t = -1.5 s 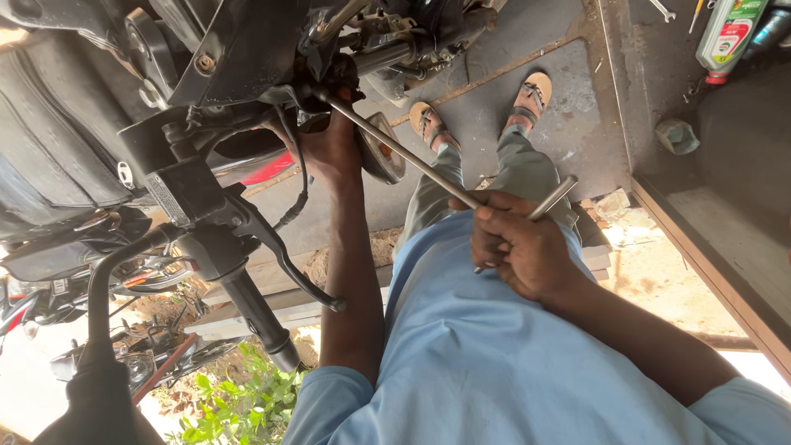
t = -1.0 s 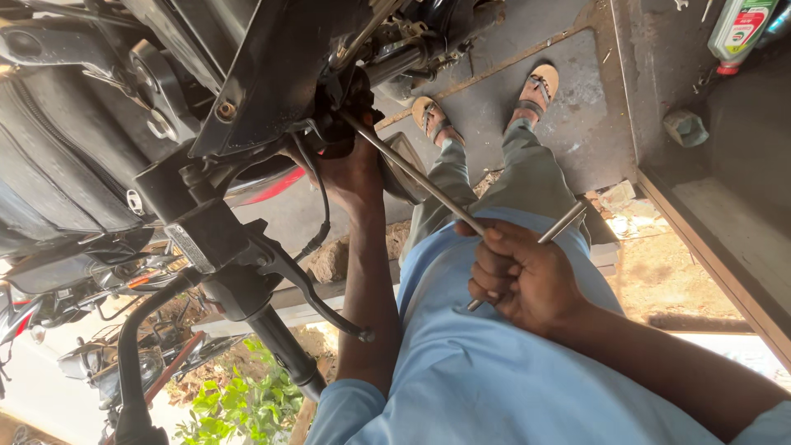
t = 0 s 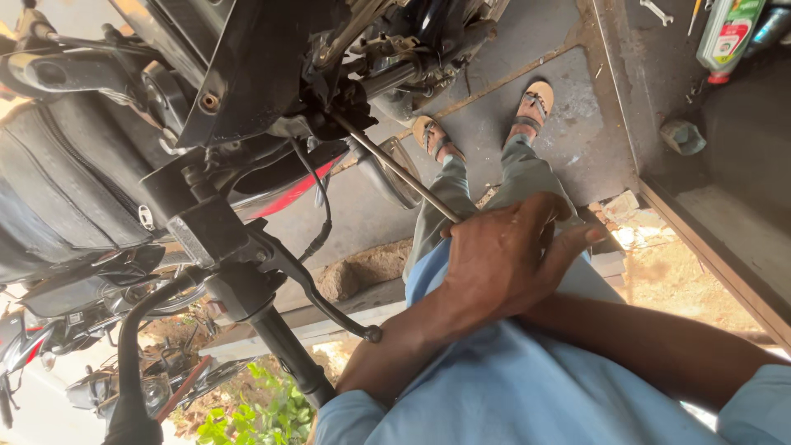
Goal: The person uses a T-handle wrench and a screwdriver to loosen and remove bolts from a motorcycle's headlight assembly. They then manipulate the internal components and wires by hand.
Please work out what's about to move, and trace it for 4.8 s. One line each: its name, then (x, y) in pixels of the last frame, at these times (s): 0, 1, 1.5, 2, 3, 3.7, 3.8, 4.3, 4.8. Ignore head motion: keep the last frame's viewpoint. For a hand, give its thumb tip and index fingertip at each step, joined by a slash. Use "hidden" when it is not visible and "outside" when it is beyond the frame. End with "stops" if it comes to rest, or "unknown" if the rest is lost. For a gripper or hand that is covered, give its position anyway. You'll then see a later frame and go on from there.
steel T-handle socket wrench: (426, 194) (434, 186) (422, 188) (425, 181) (431, 188) (431, 182) (441, 182) (450, 188) (452, 194)
left hand: (585, 245)/(547, 236) (412, 167)/(432, 170) (385, 157)/(415, 172) (384, 149)/(410, 169) (376, 141)/(407, 159) (382, 144)/(412, 166) (387, 144)/(415, 166) (394, 149)/(425, 170) (404, 151)/(432, 174)
right hand: (452, 271)/(450, 255) (476, 237)/(464, 189) (478, 246)/(495, 200) (478, 254)/(481, 215) (479, 239)/(477, 197) (537, 235)/(528, 210) (534, 246)/(519, 222) (497, 271)/(491, 219) (515, 293)/(507, 253)

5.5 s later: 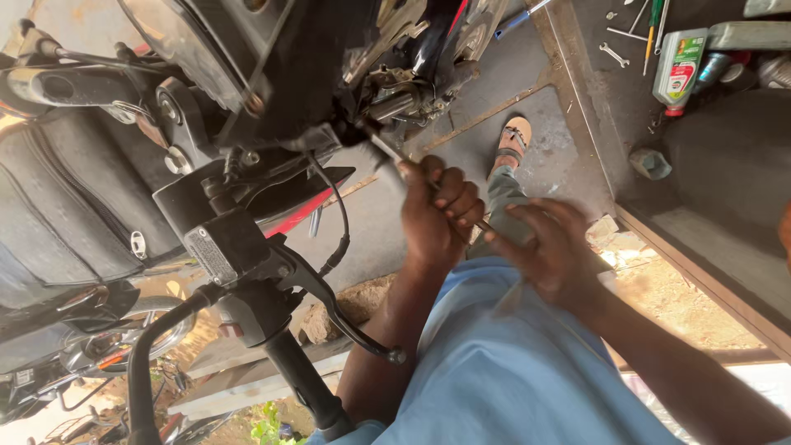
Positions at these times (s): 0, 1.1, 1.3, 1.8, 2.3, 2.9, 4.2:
steel T-handle socket wrench: (451, 201) (468, 186) (456, 191) (465, 181) (460, 168) (476, 176) (472, 164)
left hand: (408, 158)/(437, 181) (377, 107)/(345, 103) (383, 127)/(363, 108) (411, 122)/(372, 115) (441, 183)/(439, 162) (416, 122)/(447, 140) (422, 115)/(457, 134)
right hand: (502, 251)/(506, 216) (537, 230)/(502, 230) (517, 232)/(483, 232) (519, 237)/(497, 223) (505, 225)/(499, 185) (532, 251)/(525, 195) (560, 238)/(571, 189)

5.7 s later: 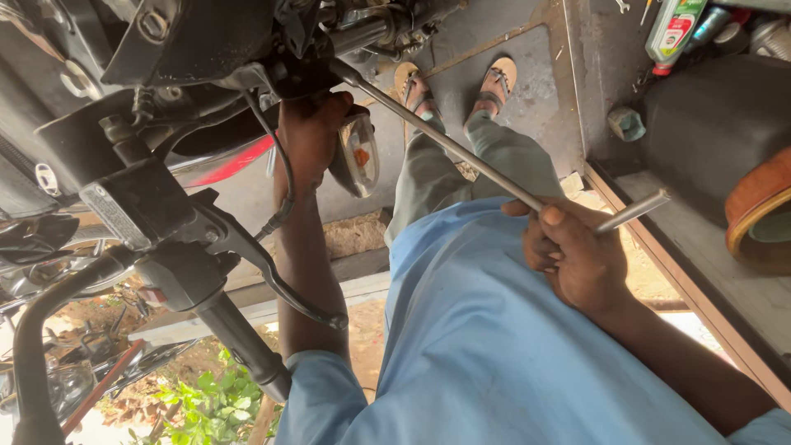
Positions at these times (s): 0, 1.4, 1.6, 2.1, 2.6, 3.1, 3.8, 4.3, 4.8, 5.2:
steel T-handle socket wrench: (457, 148) (408, 167) (411, 164) (425, 164) (421, 171) (381, 178) (400, 175) (395, 161) (397, 162) (398, 154)
left hand: (340, 98)/(336, 81) (351, 116)/(338, 89) (350, 117)/(336, 87) (371, 89)/(293, 61) (352, 99)/(297, 75) (333, 95)/(301, 68) (357, 90)/(325, 73) (344, 101)/(323, 86) (352, 89)/(313, 69) (348, 97)/(311, 75)
right hand: (551, 207)/(510, 209) (460, 223)/(457, 183) (474, 210)/(460, 182) (470, 200)/(455, 163) (463, 215)/(429, 201) (459, 210)/(435, 157) (459, 225)/(438, 177) (496, 234)/(472, 193) (484, 246)/(484, 191) (487, 239)/(486, 187)

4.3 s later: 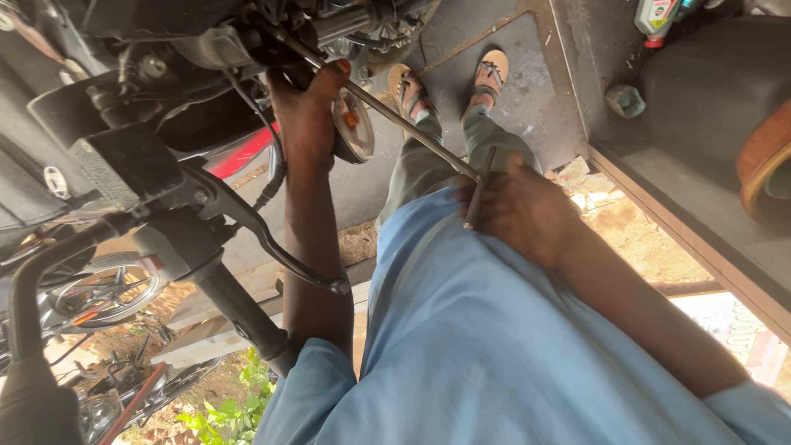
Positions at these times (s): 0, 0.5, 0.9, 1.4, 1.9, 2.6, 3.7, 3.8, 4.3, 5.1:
steel T-handle socket wrench: (383, 111) (385, 113) (389, 110) (394, 8) outside outside outside outside (516, 69) (396, 181)
left hand: (339, 74)/(318, 61) (347, 61)/(308, 43) (343, 69)/(306, 49) (341, 75)/(326, 59) (357, 116)/(344, 115) (359, 137)/(343, 110) (335, 112)/(316, 100) (345, 122)/(328, 115) (339, 151)/(325, 146) (277, 118)/(274, 112)
right hand: (493, 209)/(469, 170) (480, 223)/(481, 167) (483, 217)/(483, 165) (480, 84)/(480, 63) (317, 54)/(321, 61) (305, 73)/(300, 75) (597, 76)/(594, 78) (588, 39)/(590, 53) unknown

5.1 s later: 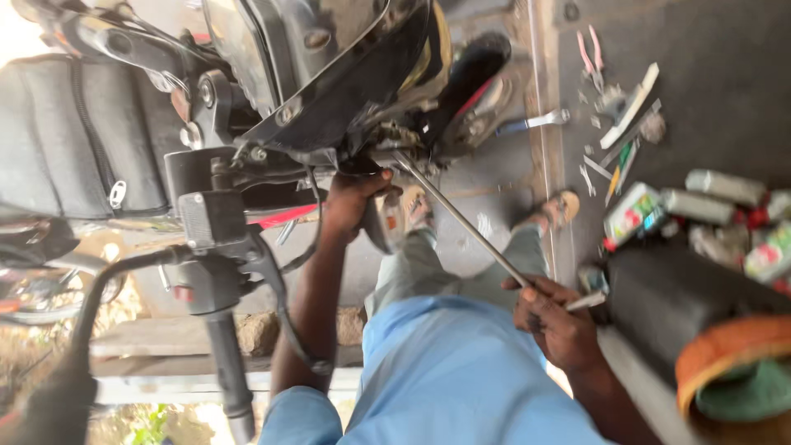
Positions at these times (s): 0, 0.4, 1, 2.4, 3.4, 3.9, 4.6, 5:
steel T-handle socket wrench: (476, 235) (456, 249) (468, 234) (466, 241) (461, 240) (445, 227) (444, 232) (442, 239)
left hand: (386, 174)/(382, 171) (413, 196)/(409, 174) (408, 194)/(404, 173) (429, 178)/(426, 179) (423, 185)/(430, 188) (417, 188)/(418, 190) (418, 190)/(415, 197) (413, 195)/(417, 196)
right hand: (530, 292)/(505, 287) (508, 299)/(483, 299) (519, 264)/(493, 269) (491, 289)/(474, 252) (484, 304)/(485, 281) (558, 297)/(485, 316) (476, 328)/(469, 295) (465, 310)/(460, 270)

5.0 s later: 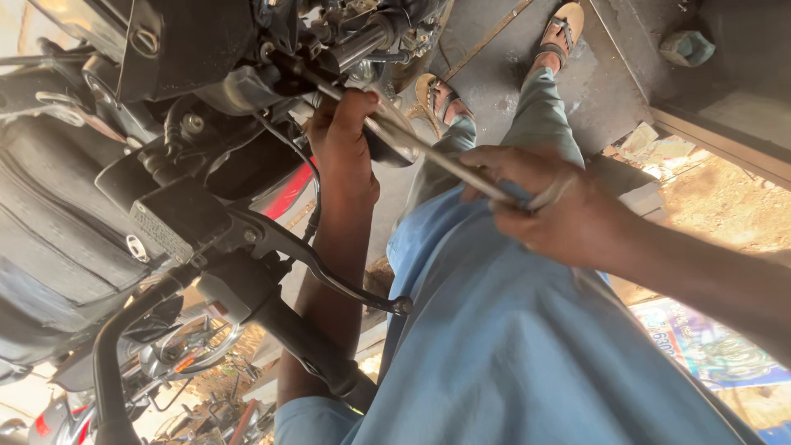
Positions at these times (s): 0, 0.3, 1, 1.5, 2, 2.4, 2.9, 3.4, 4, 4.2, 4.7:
steel T-handle socket wrench: (414, 142) (401, 143) (504, 135) (705, 101) (690, 145) (681, 148) (703, 97) (725, 26) (708, 69) (716, 37) outside
left hand: (360, 91)/(366, 91) (356, 91)/(357, 98) (383, 98)/(389, 107) (396, 114)/(398, 123) (376, 92)/(379, 103) (374, 106)/(374, 110) (362, 183)/(348, 165) outside/(255, 47) outside/(241, 18) outside/(254, 16) (382, 274)/(309, 311)
right hand: (478, 227)/(455, 175) (490, 217)/(450, 177) (603, 204)/(592, 176) (719, 170)/(727, 150) (704, 186)/(707, 172) (702, 192)/(699, 176) (736, 138)/(726, 126) (766, 61)/(757, 51) (740, 71)/(735, 71) (749, 37)/(740, 31) outside

